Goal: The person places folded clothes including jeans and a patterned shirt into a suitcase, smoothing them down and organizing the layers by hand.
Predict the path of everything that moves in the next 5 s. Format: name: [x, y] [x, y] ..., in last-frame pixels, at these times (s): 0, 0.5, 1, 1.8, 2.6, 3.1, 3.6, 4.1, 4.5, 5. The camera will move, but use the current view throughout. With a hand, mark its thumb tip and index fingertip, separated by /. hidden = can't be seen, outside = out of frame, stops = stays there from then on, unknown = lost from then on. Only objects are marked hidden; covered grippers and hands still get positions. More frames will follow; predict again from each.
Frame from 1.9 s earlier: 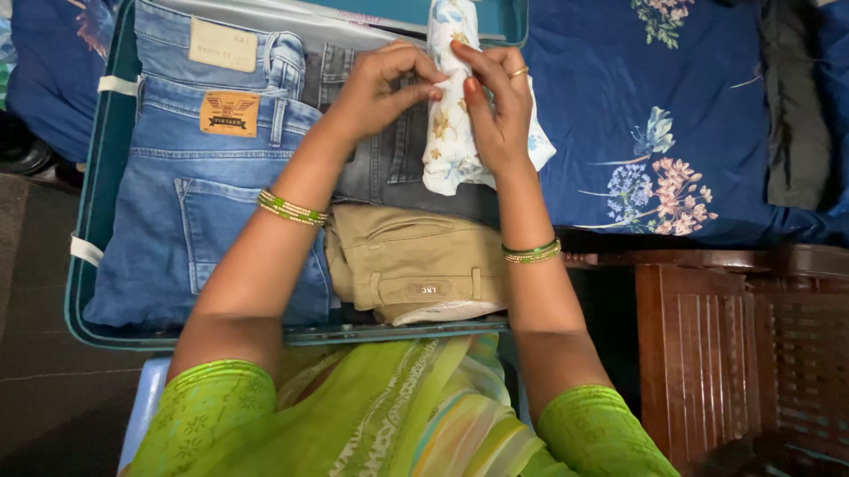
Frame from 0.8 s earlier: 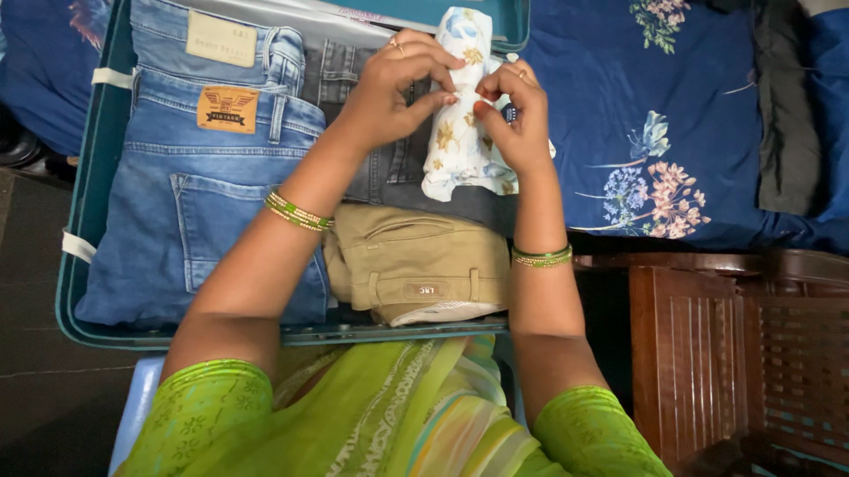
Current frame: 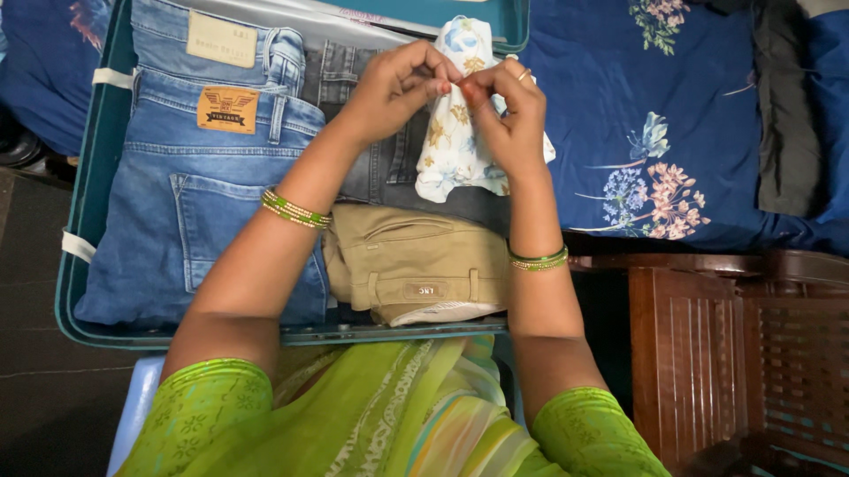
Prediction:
white floral patterned shirt: [464, 114] [466, 115] [460, 107] [453, 98] [458, 98] [460, 99] [463, 104] [449, 103] [442, 91] [415, 103]
left hand: [444, 82]/[440, 81] [452, 87]/[448, 82] [433, 73]/[425, 60] [395, 52]/[390, 43] [398, 55]/[392, 46] [399, 56]/[394, 50] [389, 62]/[380, 54] [390, 59]/[426, 59] [382, 27]/[432, 20] [483, 102]/[481, 53]
right hand: [465, 85]/[470, 86] [481, 81]/[484, 66] [476, 75]/[484, 70] [428, 125]/[411, 106] [417, 137]/[415, 119] [421, 112]/[415, 106] [371, 148]/[392, 88] [443, 93]/[457, 63] [443, 104]/[455, 57] [493, 95]/[468, 65]

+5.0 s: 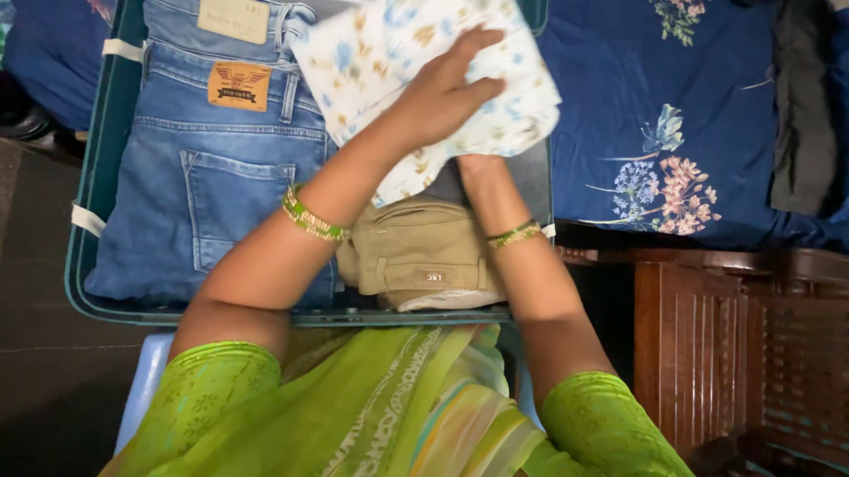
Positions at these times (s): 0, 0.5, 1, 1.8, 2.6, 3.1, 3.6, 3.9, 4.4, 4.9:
white floral patterned shirt: [427, 86] [438, 98] [441, 100] [432, 106] [426, 104] [424, 99] [421, 101] [422, 103] [423, 96] [425, 92]
left hand: [498, 86]/[498, 34] [445, 97]/[436, 65] [450, 86]/[447, 61] [453, 101]/[442, 84] [388, 87]/[383, 91] [369, 97]/[363, 100] [337, 114]/[334, 108] [346, 131]/[343, 115] [351, 108]/[345, 100] [350, 83]/[347, 75]
right hand: [506, 80]/[481, 49] [544, 72]/[519, 59] [517, 81]/[514, 53] [502, 55]/[505, 59] [491, 59]/[499, 64] [487, 63]/[496, 68] [492, 64]/[498, 68] stops

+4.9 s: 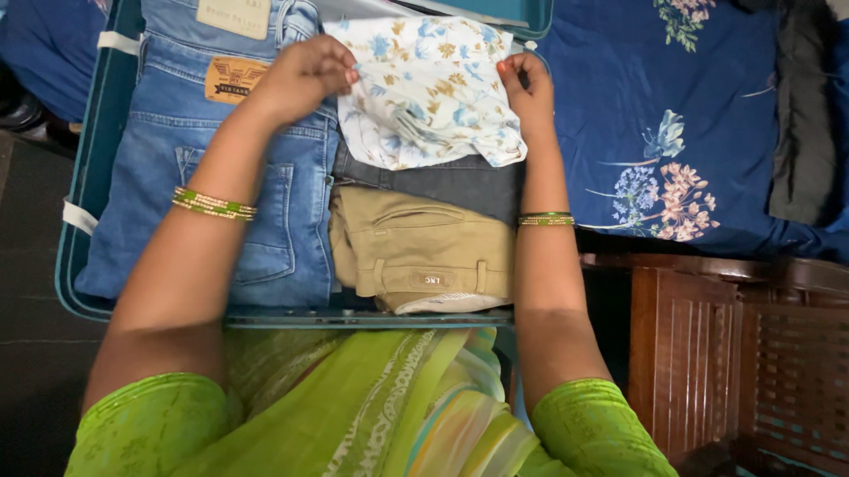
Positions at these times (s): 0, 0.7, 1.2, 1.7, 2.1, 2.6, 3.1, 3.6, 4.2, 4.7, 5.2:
left hand: [354, 82]/[351, 74] [340, 106]/[340, 92] [346, 103]/[341, 99] [346, 103]/[339, 102] [345, 103]/[340, 103] [345, 103]/[340, 103] [344, 97]/[339, 93] [345, 82]/[338, 78] [381, 110]/[335, 57] [438, 151]/[430, 70] [441, 166]/[422, 75]
right hand: [501, 66]/[507, 71] [458, 102]/[473, 78] [406, 122]/[412, 114] [383, 123]/[380, 116] [382, 105]/[386, 93] [388, 107]/[387, 93] [382, 130]/[388, 125] [381, 140]/[385, 135] [450, 113]/[484, 48] [429, 111]/[437, 58] [517, 64]/[523, 51]

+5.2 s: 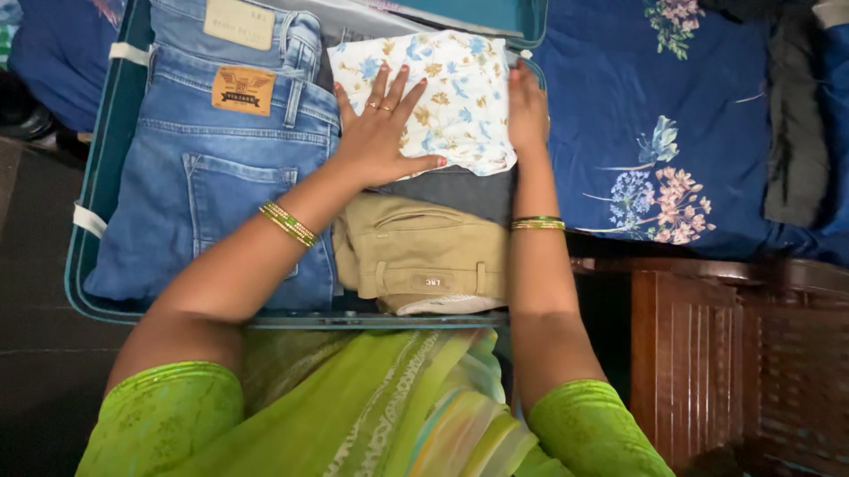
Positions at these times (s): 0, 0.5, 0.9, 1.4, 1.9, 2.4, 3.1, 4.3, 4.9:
white floral patterned shirt: [427, 101] [437, 94] [423, 62] [435, 78] [428, 94] [427, 107] [422, 108] stops
left hand: [440, 169]/[421, 82] [439, 194]/[431, 86] [417, 146]/[381, 54] [367, 89]/[385, 53] [413, 114]/[393, 89] [412, 129]/[389, 52] [408, 138]/[412, 115] unknown
right hand: [512, 71]/[517, 59] [539, 67]/[503, 76] [504, 65]/[454, 38] [613, 75]/[586, 43] [464, 100]/[477, 69] [472, 98]/[494, 74] [446, 138]/[445, 130] [456, 66]/[483, 37] [458, 69]/[477, 38]

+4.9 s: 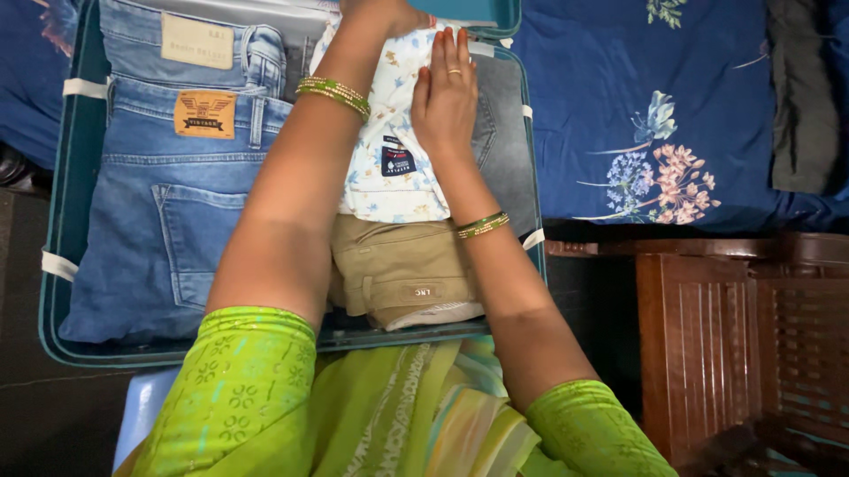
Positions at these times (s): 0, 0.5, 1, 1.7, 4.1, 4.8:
left hand: [434, 20]/[401, 8] [403, 25]/[393, 10] [401, 36]/[389, 36] [412, 30]/[397, 17] unknown
right hand: [426, 70]/[442, 35] [425, 70]/[438, 36] [424, 72]/[438, 39] [425, 71]/[439, 39] [411, 80]/[415, 50] [436, 37]/[460, 4]

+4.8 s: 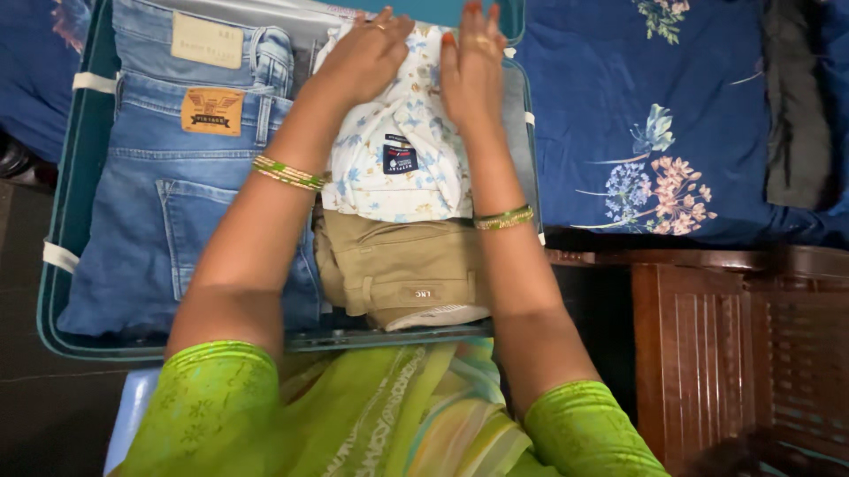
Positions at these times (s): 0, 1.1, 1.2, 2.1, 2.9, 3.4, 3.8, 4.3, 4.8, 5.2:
left hand: [406, 47]/[410, 28] [404, 147]/[373, 82] [408, 164]/[371, 93] [392, 212]/[427, 141] [430, 314]/[478, 273] [354, 333]/[405, 300] [336, 315]/[403, 283] [359, 295]/[390, 279] [341, 315]/[399, 278] [369, 290]/[401, 270]
right hand: [444, 42]/[468, 11] [408, 123]/[458, 82] [406, 131]/[457, 87] [443, 136]/[455, 133] [492, 124]/[486, 121] [424, 323]/[410, 293] [436, 321]/[405, 273] [440, 324]/[396, 273] [443, 320]/[403, 258] [458, 317]/[421, 267]

